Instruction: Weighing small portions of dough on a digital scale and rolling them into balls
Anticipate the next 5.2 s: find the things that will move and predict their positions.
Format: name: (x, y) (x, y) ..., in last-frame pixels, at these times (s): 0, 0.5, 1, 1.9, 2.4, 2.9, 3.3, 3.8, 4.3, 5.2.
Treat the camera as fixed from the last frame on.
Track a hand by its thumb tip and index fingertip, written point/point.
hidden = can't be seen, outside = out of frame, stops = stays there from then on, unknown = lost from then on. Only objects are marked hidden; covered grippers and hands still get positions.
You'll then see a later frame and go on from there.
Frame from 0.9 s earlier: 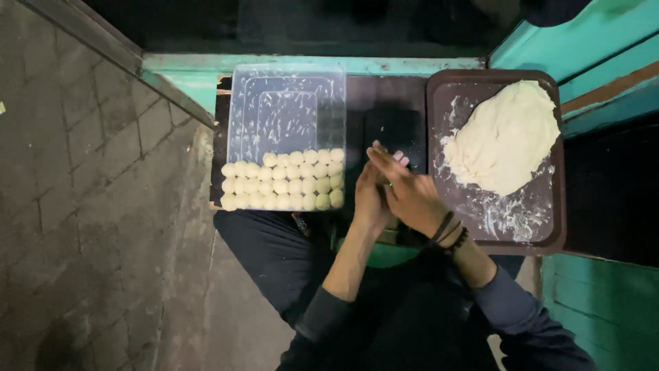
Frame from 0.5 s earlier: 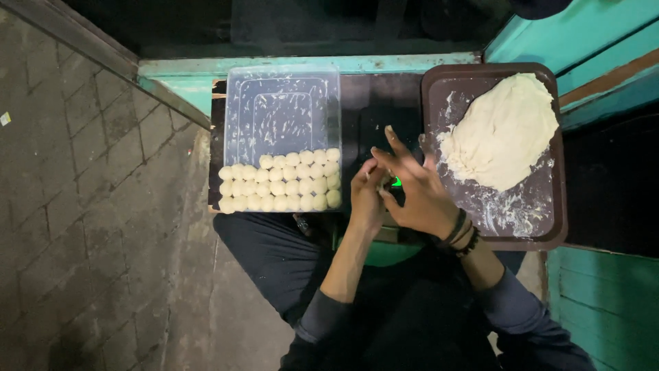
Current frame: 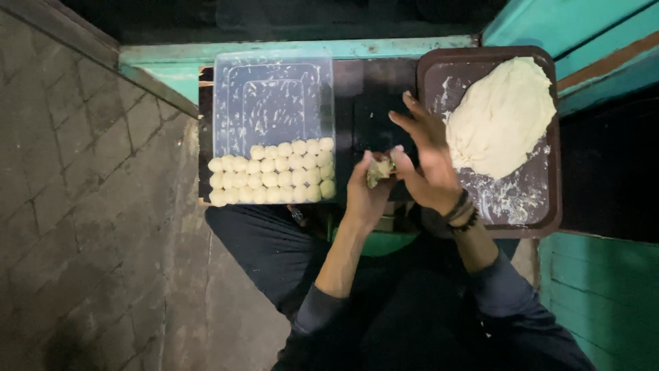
small dough ball: (379, 170) (373, 230) (375, 203) hidden hidden (396, 162) (395, 150) (394, 135) (383, 109) (375, 117)
left hand: (360, 151)/(385, 153) (344, 157)/(371, 130) (347, 136)/(390, 117) (364, 141)/(395, 120) (344, 129)/(393, 100) (338, 140)/(382, 119) (324, 135)/(370, 105) (281, 139)/(322, 100) (266, 159)/(297, 138) (243, 167)/(257, 159)
right hand: (391, 151)/(389, 115) (367, 218)/(350, 158) (373, 192)/(370, 131) (406, 138)/(402, 91) (371, 224)/(356, 154) (377, 162)/(384, 105) (380, 155)/(384, 109) (385, 143)/(382, 129) (437, 96)/(434, 80) (378, 124)/(376, 105)

